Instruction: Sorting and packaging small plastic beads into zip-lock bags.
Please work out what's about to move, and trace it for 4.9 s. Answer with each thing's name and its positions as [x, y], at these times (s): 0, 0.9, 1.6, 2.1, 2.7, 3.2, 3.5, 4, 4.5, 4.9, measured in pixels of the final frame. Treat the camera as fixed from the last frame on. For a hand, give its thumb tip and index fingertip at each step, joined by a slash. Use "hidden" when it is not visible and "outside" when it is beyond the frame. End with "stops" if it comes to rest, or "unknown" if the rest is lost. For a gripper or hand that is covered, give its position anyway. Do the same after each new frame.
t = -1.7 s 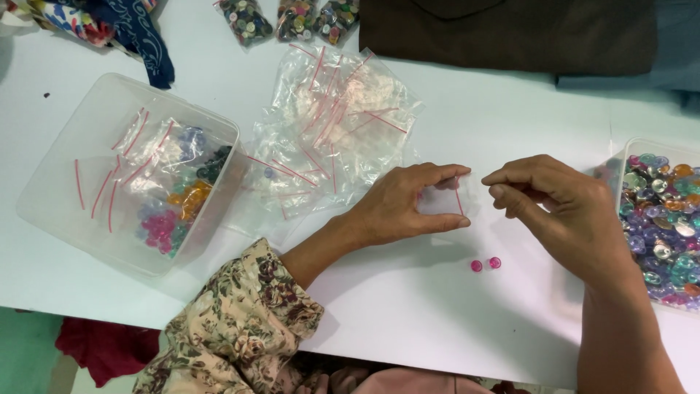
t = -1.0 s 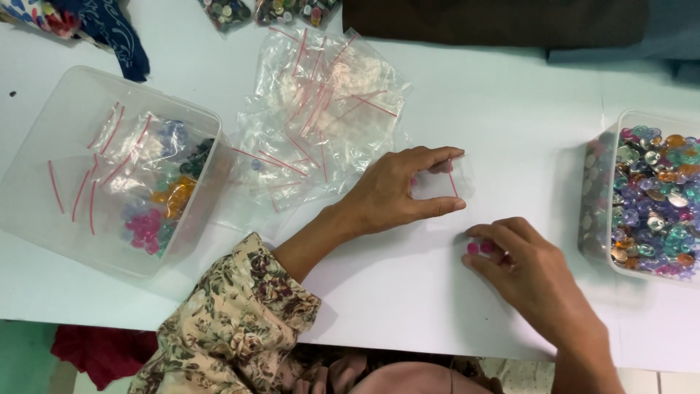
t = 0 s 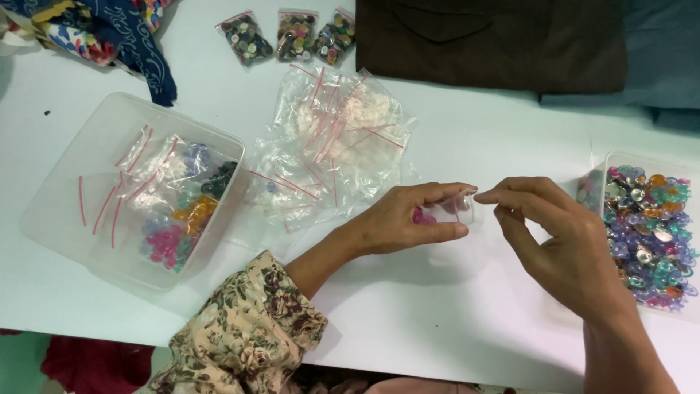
small zip-lock bag of pink beads: [443, 210] [473, 199] [482, 196] [485, 202] [482, 210] [483, 207] [486, 203] [477, 198] [479, 204] [470, 202]
left hand: [461, 231]/[474, 190] [461, 218]/[468, 191] [461, 202]/[469, 197] [462, 210]/[456, 214] [460, 205]/[448, 214] [461, 210]/[455, 210] [467, 214]/[460, 213] [464, 206]/[450, 210] [464, 213]/[452, 211] [461, 208]/[446, 212]
right hand: [501, 213]/[482, 197] [477, 216]/[478, 181] [483, 219]/[477, 213] [476, 221]/[476, 216] [476, 220]/[474, 217] [473, 220]/[472, 211] [471, 222]/[468, 221] [480, 217]/[478, 216] [473, 216]/[470, 211] [477, 219]/[475, 218]

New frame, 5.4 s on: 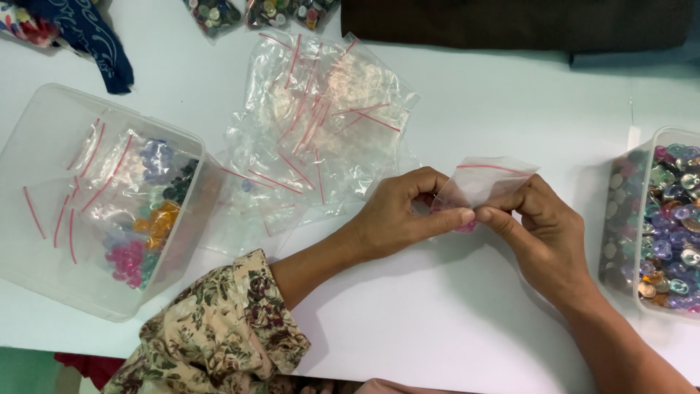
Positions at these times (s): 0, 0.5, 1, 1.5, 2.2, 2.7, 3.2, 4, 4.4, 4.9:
small zip-lock bag of pink beads: [477, 195] [475, 195] [476, 200] [472, 206] [475, 205] [469, 192] [480, 192] [470, 199] [469, 199] [478, 216]
left hand: [470, 217]/[461, 211] [461, 212]/[448, 214] [468, 220]/[460, 214] [471, 227]/[463, 215] [465, 226]/[464, 220] [462, 208]/[454, 211] [468, 210]/[458, 213] [461, 202]/[464, 206] [464, 211]/[464, 212] [469, 227]/[473, 226]
right hand: [482, 213]/[486, 216] [472, 218]/[471, 217] [474, 211]/[470, 206] [480, 209]/[484, 202] [482, 216]/[485, 202] [496, 206]/[500, 199] [485, 215]/[486, 214] [480, 224]/[476, 219] [499, 208]/[501, 202] [480, 222]/[474, 207]

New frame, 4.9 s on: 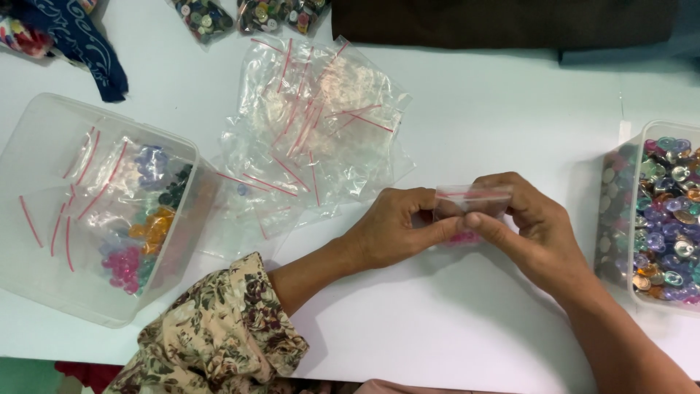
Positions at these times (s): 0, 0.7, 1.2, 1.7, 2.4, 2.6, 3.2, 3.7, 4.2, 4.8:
small zip-lock bag of pink beads: [469, 213] [461, 223] [463, 224] [458, 225] [458, 232] [458, 231] [460, 234] [452, 231] [437, 205] [109, 182]
left hand: [461, 225]/[465, 224] [457, 220]/[454, 216] [456, 220]/[455, 217] [456, 217]/[451, 216] [456, 214]/[449, 214] [454, 212]/[447, 214] [454, 214]/[449, 212] [441, 200]/[438, 202] [399, 196]/[401, 189] [32, 160]/[52, 166]
right hand: [472, 220]/[465, 205] [468, 219]/[459, 208] [468, 221]/[468, 214] [488, 213]/[487, 208] [485, 216]/[485, 215] [485, 213]/[484, 214] [460, 231]/[453, 216] [447, 247]/[444, 243] [452, 220]/[439, 196] [127, 187]/[146, 173]

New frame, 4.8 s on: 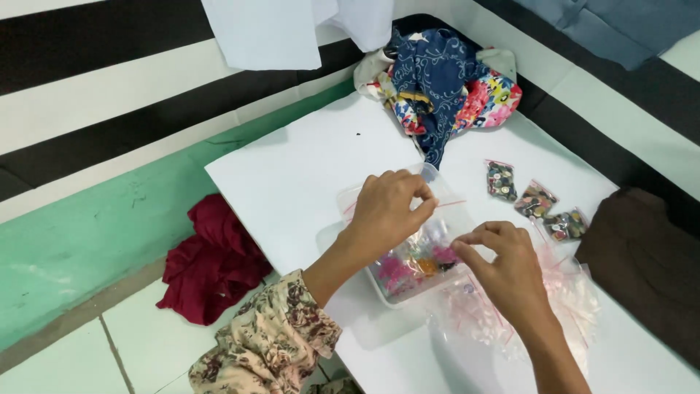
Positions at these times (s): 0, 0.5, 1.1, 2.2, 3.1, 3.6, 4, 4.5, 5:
small zip-lock bag of pink beads: [440, 232] [424, 241] hidden [448, 252] stops
left hand: [432, 199]/[424, 202] [409, 225]/[407, 217] [543, 323]/[539, 312] outside outside outside outside outside outside
right hand: [456, 246]/[456, 243] [443, 245]/[451, 243] outside outside outside outside outside outside outside

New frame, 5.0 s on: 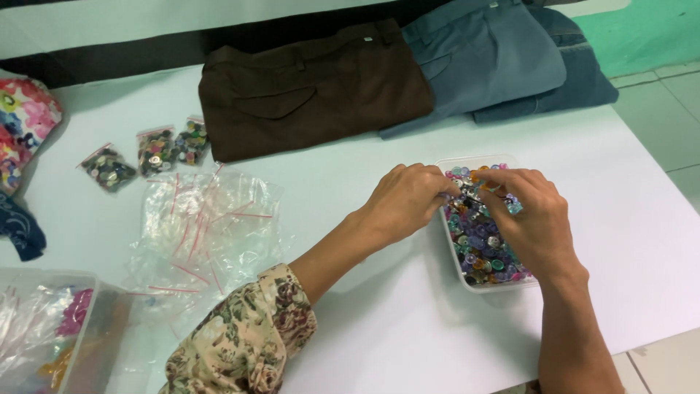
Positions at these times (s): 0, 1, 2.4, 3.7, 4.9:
left hand: [443, 201]/[457, 195] [496, 170]/[475, 179] [351, 286]/[345, 275] [480, 175]/[482, 180] [347, 307]/[343, 299]
right hand: [482, 193]/[477, 174] [517, 182]/[516, 166] [360, 277]/[356, 274] [506, 193]/[508, 190] [364, 304]/[366, 297]

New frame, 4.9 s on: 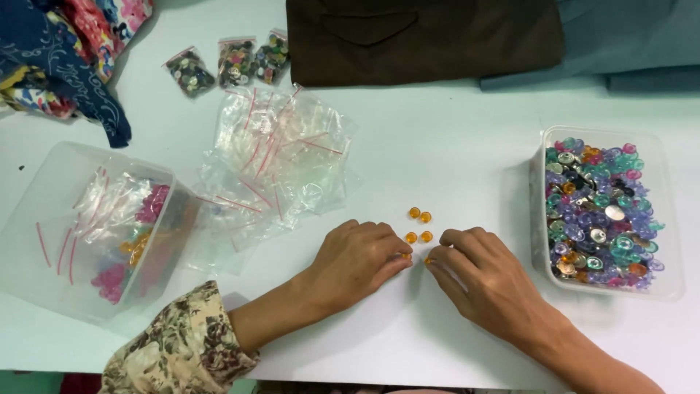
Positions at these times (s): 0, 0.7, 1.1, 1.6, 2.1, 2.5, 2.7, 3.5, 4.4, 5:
orange bead: hidden hidden hidden hidden [451, 213] [436, 190] [435, 190] stops
orange bead: hidden hidden hidden hidden hidden hidden hidden hidden [466, 260] [401, 286]
orange bead: hidden hidden hidden hidden hidden hidden hidden [630, 265] [547, 273] [419, 279]
left hand: [408, 261]/[405, 253] [518, 259]/[525, 248] [545, 254]/[553, 262] [564, 245]/[561, 233] [412, 196]/[414, 192] [411, 188]/[415, 188] [441, 196]/[446, 186] [553, 238]/[556, 250] [461, 265]/[459, 255] [400, 286]/[389, 281]
right hand: [431, 263]/[436, 257] [569, 249]/[574, 234] [582, 277]/[583, 268] [584, 258]/[591, 254] [457, 210]/[456, 208] [444, 190]/[438, 188] [459, 209]/[456, 196] [632, 273]/[638, 261] [553, 291]/[562, 266] [424, 280]/[420, 268]

